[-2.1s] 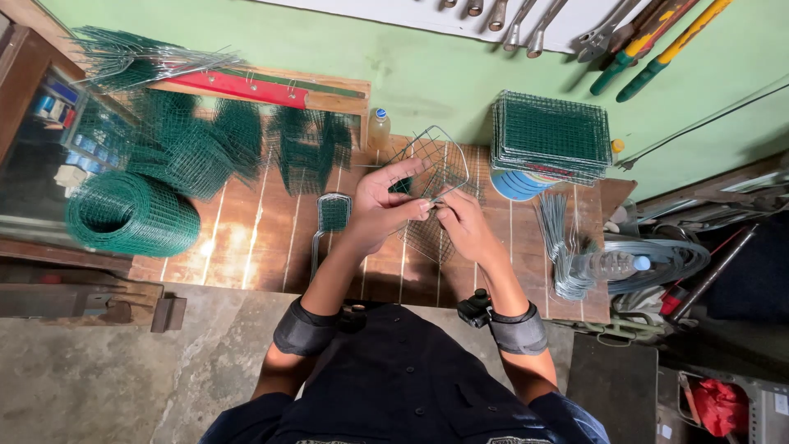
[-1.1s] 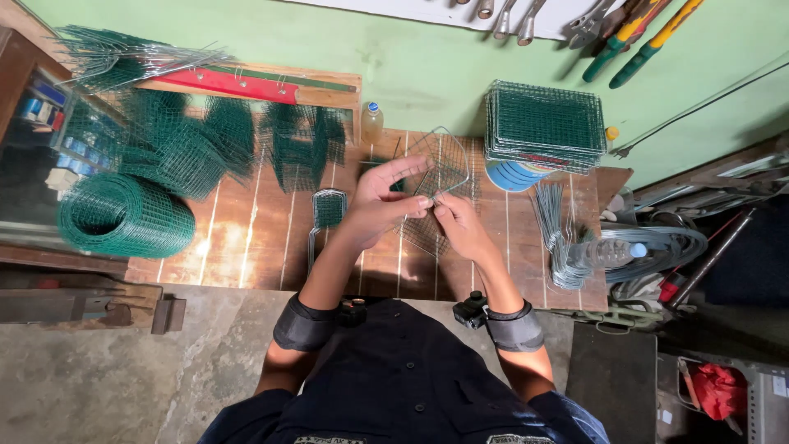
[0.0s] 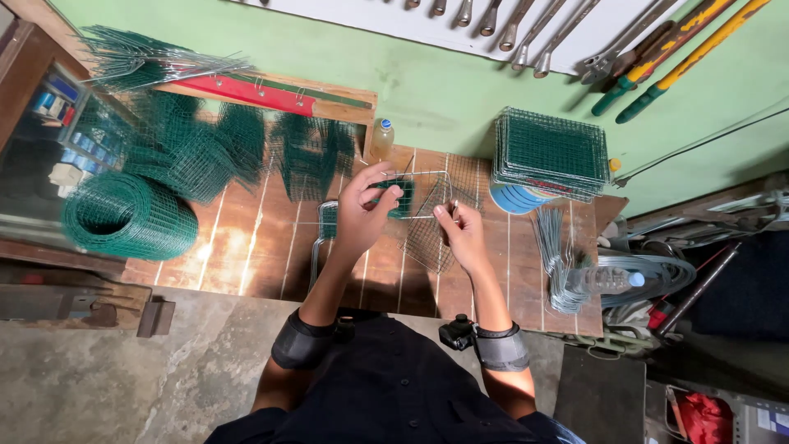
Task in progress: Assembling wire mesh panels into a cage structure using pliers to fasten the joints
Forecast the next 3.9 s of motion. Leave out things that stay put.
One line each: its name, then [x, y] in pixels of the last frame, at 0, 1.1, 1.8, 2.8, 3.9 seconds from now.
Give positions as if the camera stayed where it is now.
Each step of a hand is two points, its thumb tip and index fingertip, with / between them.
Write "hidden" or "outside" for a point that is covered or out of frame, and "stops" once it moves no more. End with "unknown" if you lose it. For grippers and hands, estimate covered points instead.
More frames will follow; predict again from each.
bent wire frame with green mesh: [413, 195] [373, 183] [407, 179] [407, 172] [401, 173]
small red-handled pliers: [454, 211] [431, 219] [447, 204] [433, 204] [425, 204]
left hand: [396, 191]/[390, 166] [365, 182]/[361, 185] [376, 193]/[379, 181] [376, 192]/[376, 179] [369, 189]/[372, 180]
right hand: [438, 209]/[450, 227] [422, 201]/[421, 184] [430, 195]/[435, 177] [409, 200]/[418, 188] [403, 200]/[411, 191]

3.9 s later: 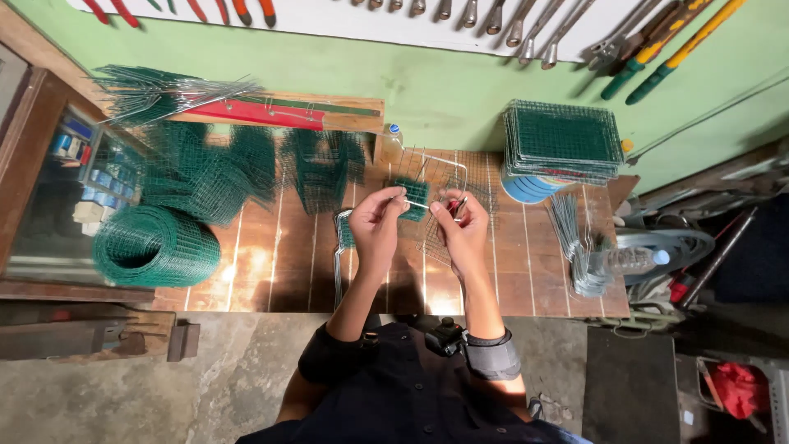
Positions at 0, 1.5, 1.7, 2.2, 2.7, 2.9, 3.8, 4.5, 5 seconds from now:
left hand: [399, 199]/[401, 190] [409, 205]/[404, 190] [409, 205]/[404, 194] [416, 213]/[420, 193] [415, 211]/[417, 190] [415, 210]/[415, 189] [417, 213]/[421, 198] [417, 215]/[418, 189] [414, 220]/[419, 194]
right hand: [434, 206]/[440, 196] [436, 210]/[437, 204] [436, 211]/[437, 207] [433, 213]/[435, 201] [429, 222]/[440, 194] [423, 225]/[454, 183] [431, 215]/[459, 190] [429, 212]/[446, 190] [431, 216]/[442, 203]

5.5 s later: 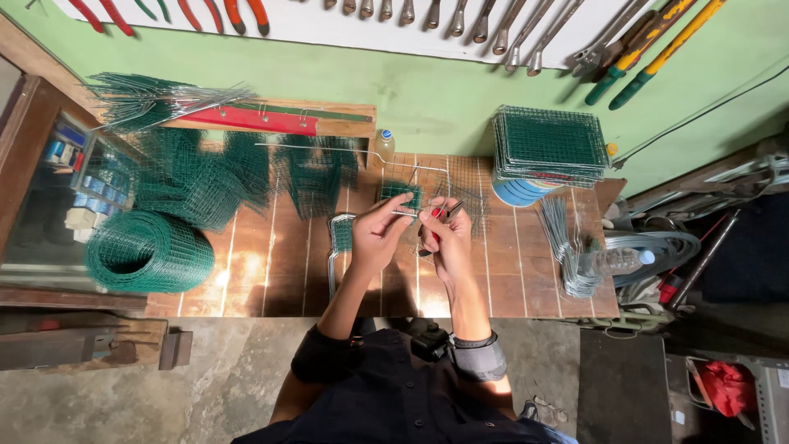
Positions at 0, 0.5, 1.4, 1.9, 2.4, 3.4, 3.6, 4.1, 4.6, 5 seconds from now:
bent wire frame with green mesh: [415, 187] [416, 186] [425, 205] [431, 225] [451, 208] [472, 185] stops
small red-handled pliers: [443, 218] [441, 217] [468, 218] [461, 221] [475, 213] [494, 224] stops
left hand: [409, 218]/[408, 193] [409, 210]/[404, 188] [412, 215]/[415, 195] [400, 227]/[419, 204] [401, 187]/[390, 159] [453, 206]/[449, 184] [455, 209]/[453, 187] [449, 202]/[449, 195] [460, 213]/[458, 185] [455, 204]/[451, 184]
right hand: [424, 214]/[434, 204] [421, 213]/[432, 207] [461, 200]/[460, 197] [449, 200]/[445, 210] [462, 198]/[453, 204] [498, 202]/[493, 222] [504, 201]/[498, 217] [498, 202]/[493, 222] stops

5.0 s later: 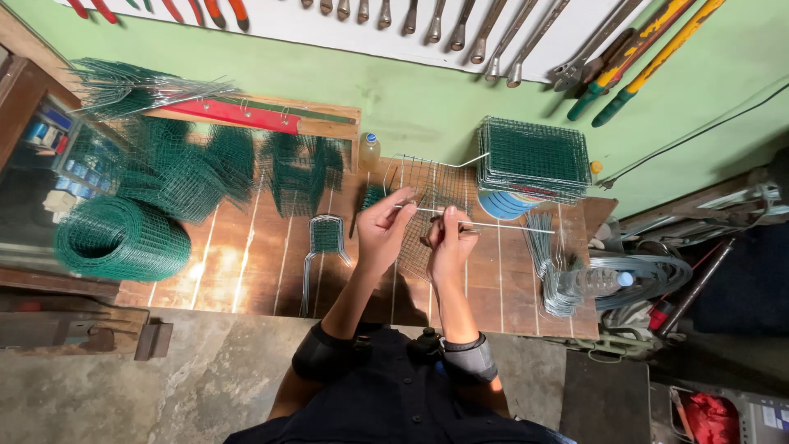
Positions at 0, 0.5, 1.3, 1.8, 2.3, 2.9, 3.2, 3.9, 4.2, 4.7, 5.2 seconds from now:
bent wire frame with green mesh: [430, 187] [426, 187] [417, 188] [409, 188] [409, 189] [405, 190] [406, 190] [408, 193] [410, 190] [408, 189] [426, 185]
left hand: [411, 208]/[409, 188] [410, 209]/[407, 191] [418, 220]/[418, 191] [411, 212]/[404, 192] [423, 223]/[419, 193] [419, 220]/[419, 195] [420, 213]/[417, 196] [418, 214]/[420, 198] [423, 214]/[422, 195] [420, 212]/[418, 194] [399, 202]/[386, 173]
right hand: [451, 208]/[444, 223] [447, 210]/[439, 222] [445, 208]/[439, 229] [436, 212]/[426, 227] [439, 213]/[429, 228] [436, 214]/[426, 228] [435, 214]/[426, 225] [439, 213]/[431, 228] [440, 212]/[431, 227] [437, 211]/[428, 229] [453, 205]/[444, 222]

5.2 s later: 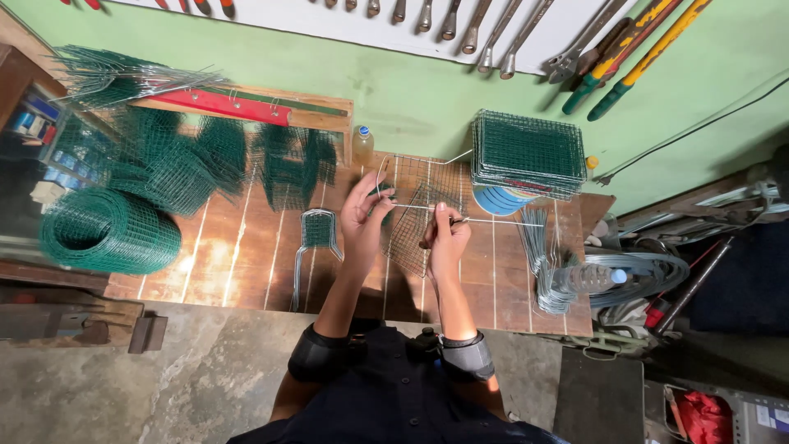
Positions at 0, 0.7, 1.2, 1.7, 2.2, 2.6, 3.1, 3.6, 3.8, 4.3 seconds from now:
bent wire frame with green mesh: [415, 184] [410, 186] [413, 233] [412, 270] [380, 227] [352, 206] [306, 220] [307, 218] [308, 216] [315, 230]
small red-handled pliers: [448, 223] [445, 219] [445, 220] [409, 233] [419, 208] [371, 208] [325, 215] [308, 226] [317, 234] [346, 264]
left hand: [388, 202]/[375, 172] [394, 201]/[375, 165] [369, 203]/[362, 177] [376, 222]/[386, 198] [338, 211]/[343, 203] [298, 231]/[299, 223] [279, 247]/[278, 243] [283, 247]/[283, 244] [288, 244]/[286, 241] [288, 258]/[279, 242]
right hand: [443, 204]/[434, 222] [438, 201]/[435, 219] [439, 205]/[436, 219] [393, 239]/[414, 247] [404, 221]/[406, 216] [355, 200]/[356, 201] [318, 227]/[321, 205] [310, 233]/[304, 218] [313, 240]/[309, 225] [334, 271]/[335, 267]

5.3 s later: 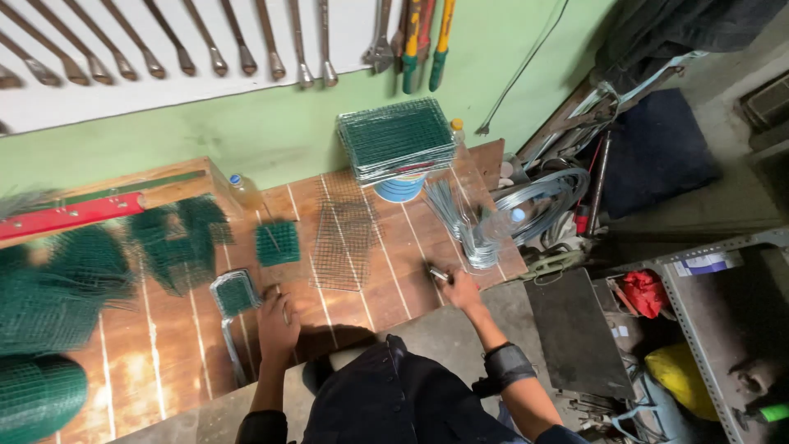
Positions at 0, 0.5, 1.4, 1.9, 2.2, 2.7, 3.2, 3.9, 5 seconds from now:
small red-handled pliers: [439, 275] [472, 258] [496, 243] [559, 227] [446, 246] [236, 276] [262, 253] [270, 236] [268, 207]
bare bent wire frame: hidden hidden [477, 232] [537, 199] [395, 248] [210, 286] [130, 261] [100, 272] [143, 263]
small green mesh square: hidden hidden hidden hidden hidden hidden hidden [246, 244] [256, 207]
left hand: [295, 311]/[287, 294] [319, 309]/[313, 291] [335, 306]/[329, 287] [295, 310]/[285, 295] [252, 305]/[239, 291] [196, 276]/[190, 251] [145, 283]/[138, 266] [119, 308]/[93, 279] [128, 288]/[115, 259]
right hand: [435, 281]/[441, 274] [462, 260]/[464, 250] [495, 245]/[494, 235] [544, 213]/[550, 217] [437, 239]/[434, 233] [235, 285]/[210, 277] [261, 255]/[248, 238] [262, 258]/[257, 209] [254, 213]/[252, 201]

